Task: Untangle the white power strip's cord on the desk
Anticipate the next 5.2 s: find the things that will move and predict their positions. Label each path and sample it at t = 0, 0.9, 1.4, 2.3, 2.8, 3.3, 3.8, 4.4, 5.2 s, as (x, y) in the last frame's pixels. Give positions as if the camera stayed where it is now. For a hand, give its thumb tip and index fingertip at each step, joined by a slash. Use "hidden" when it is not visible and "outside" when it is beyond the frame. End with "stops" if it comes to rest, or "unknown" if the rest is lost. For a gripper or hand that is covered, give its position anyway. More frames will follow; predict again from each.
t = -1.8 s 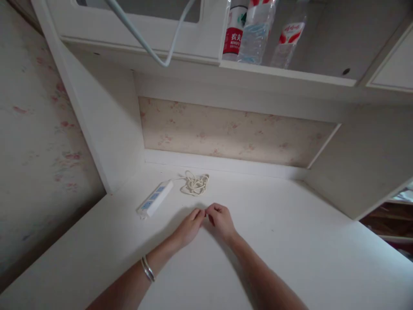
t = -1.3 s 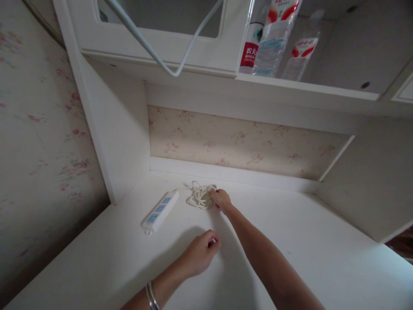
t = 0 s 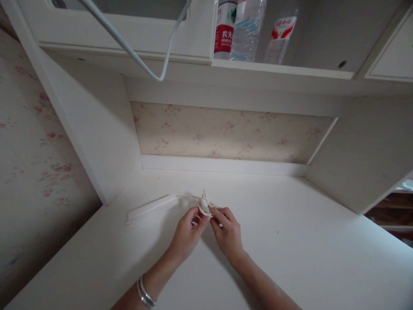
white power strip with blue sockets: (152, 208) (152, 208) (152, 208) (157, 206) (156, 223) (143, 203) (139, 211) stops
white power cord with plug: (205, 206) (205, 209) (204, 204) (221, 201) (237, 197) (231, 207) (217, 203) (216, 211) (215, 211)
left hand: (208, 218)/(207, 214) (196, 207)/(199, 212) (196, 211)/(193, 218) (166, 204)/(166, 201) (159, 232)/(168, 211) (153, 208)/(146, 192) (226, 214)/(227, 213) (216, 210)/(221, 206) (215, 211)/(217, 208)
right hand: (214, 218)/(208, 209) (210, 226)/(204, 217) (218, 221)/(206, 216) (238, 201)/(237, 199) (253, 194)/(251, 197) (246, 196)/(242, 206) (229, 206)/(224, 209) (222, 206)/(218, 209) (222, 210)/(219, 213)

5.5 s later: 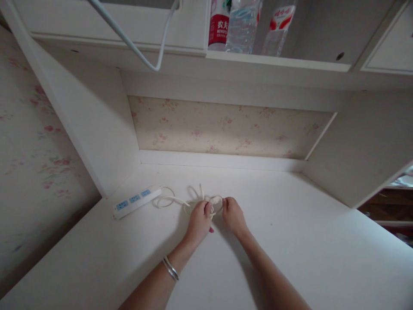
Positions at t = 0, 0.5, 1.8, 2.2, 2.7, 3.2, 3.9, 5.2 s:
white power cord with plug: (210, 204) (211, 202) (209, 201) (229, 194) (246, 192) (243, 203) (221, 214) (220, 216)
left hand: (212, 204)/(214, 209) (225, 216)/(225, 219) (203, 201)/(202, 204) (197, 196)/(198, 202) (212, 217)/(211, 221) (218, 220)/(220, 225) (227, 216)/(223, 211) (223, 215)/(224, 219)
right hand: (224, 200)/(221, 204) (229, 194)/(228, 204) (220, 220)/(223, 220) (247, 194)/(248, 197) (265, 187)/(267, 188) (256, 189)/(255, 191) (222, 203)/(221, 195) (226, 197)/(225, 194)

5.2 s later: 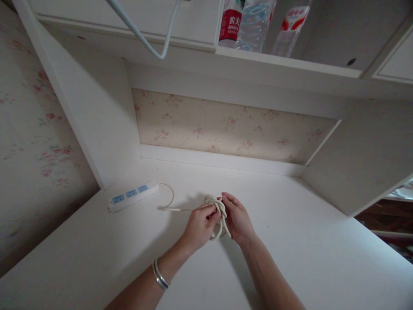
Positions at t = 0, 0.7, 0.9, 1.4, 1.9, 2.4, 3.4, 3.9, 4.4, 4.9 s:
white power cord with plug: (217, 214) (208, 200) (208, 200) (214, 205) (215, 216) (211, 213) (209, 197) (216, 203) (210, 198) (212, 202)
left hand: (220, 215)/(222, 218) (207, 207)/(215, 206) (207, 205)/(214, 204) (207, 203)/(212, 199) (212, 202)/(215, 208) (204, 197)/(205, 204) (211, 206)/(210, 200) (216, 212)/(214, 211) (215, 204)/(211, 202) (218, 207)/(213, 203)
right hand: (225, 197)/(224, 194) (215, 207)/(212, 198) (214, 206)/(211, 197) (227, 197)/(225, 194) (225, 199)/(225, 204) (244, 196)/(242, 209) (231, 199)/(229, 196) (218, 206)/(216, 201) (223, 205)/(217, 199) (220, 204)/(220, 195)

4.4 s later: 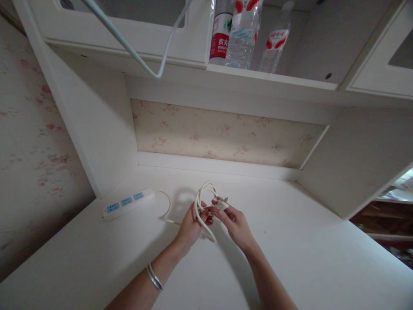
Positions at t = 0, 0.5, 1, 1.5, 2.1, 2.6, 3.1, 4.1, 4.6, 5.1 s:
white power cord with plug: (205, 204) (208, 208) (214, 214) (218, 221) (211, 218) (209, 217) (210, 216) (211, 222) (207, 227) (207, 233)
left hand: (210, 210)/(206, 208) (213, 213)/(209, 209) (211, 211)/(210, 202) (213, 215)/(214, 218) (206, 211)/(204, 208) (211, 220)/(208, 207) (212, 213)/(207, 200) (204, 216)/(213, 208) (207, 213)/(213, 211) (200, 211)/(205, 210)
right hand: (218, 211)/(212, 204) (215, 210)/(216, 201) (234, 199)/(231, 194) (249, 197)/(248, 195) (255, 197)/(257, 195) (250, 198)/(251, 192) (233, 201)/(231, 197) (225, 205)/(222, 200) (216, 209)/(209, 202) (217, 214)/(209, 212)

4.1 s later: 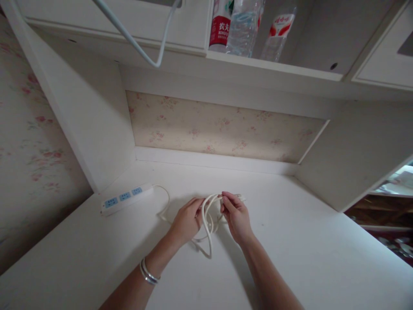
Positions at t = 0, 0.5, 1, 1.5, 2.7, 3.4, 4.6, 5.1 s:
white power cord with plug: (210, 216) (207, 221) (207, 227) (213, 205) (220, 197) (212, 215) (213, 201) (210, 213)
left hand: (204, 210)/(212, 202) (206, 207)/(213, 205) (199, 205)/(204, 204) unknown
right hand: (224, 199)/(221, 195) (215, 203)/(208, 197) (216, 207)/(209, 206) (231, 197)/(231, 195) (237, 195)/(238, 190) (222, 202)/(218, 198) (236, 196)/(232, 194) (227, 201)/(222, 198)

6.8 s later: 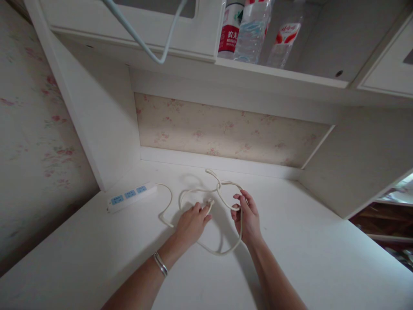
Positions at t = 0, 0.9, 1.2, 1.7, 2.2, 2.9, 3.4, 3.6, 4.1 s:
white power cord with plug: (217, 195) (208, 211) (206, 208) (212, 217) (216, 211) (217, 204) stops
left hand: (209, 215)/(211, 203) (209, 205)/(209, 210) (208, 205)/(207, 214) (205, 201)/(206, 209) (202, 203)/(202, 210) (199, 195)/(201, 200) stops
right hand: (242, 197)/(242, 192) (222, 212)/(217, 209) (210, 220)/(210, 222) (229, 208)/(226, 215) (292, 200)/(289, 203) (266, 197)/(263, 198) (258, 201)/(254, 206) (260, 205)/(258, 209) (253, 200)/(252, 200)

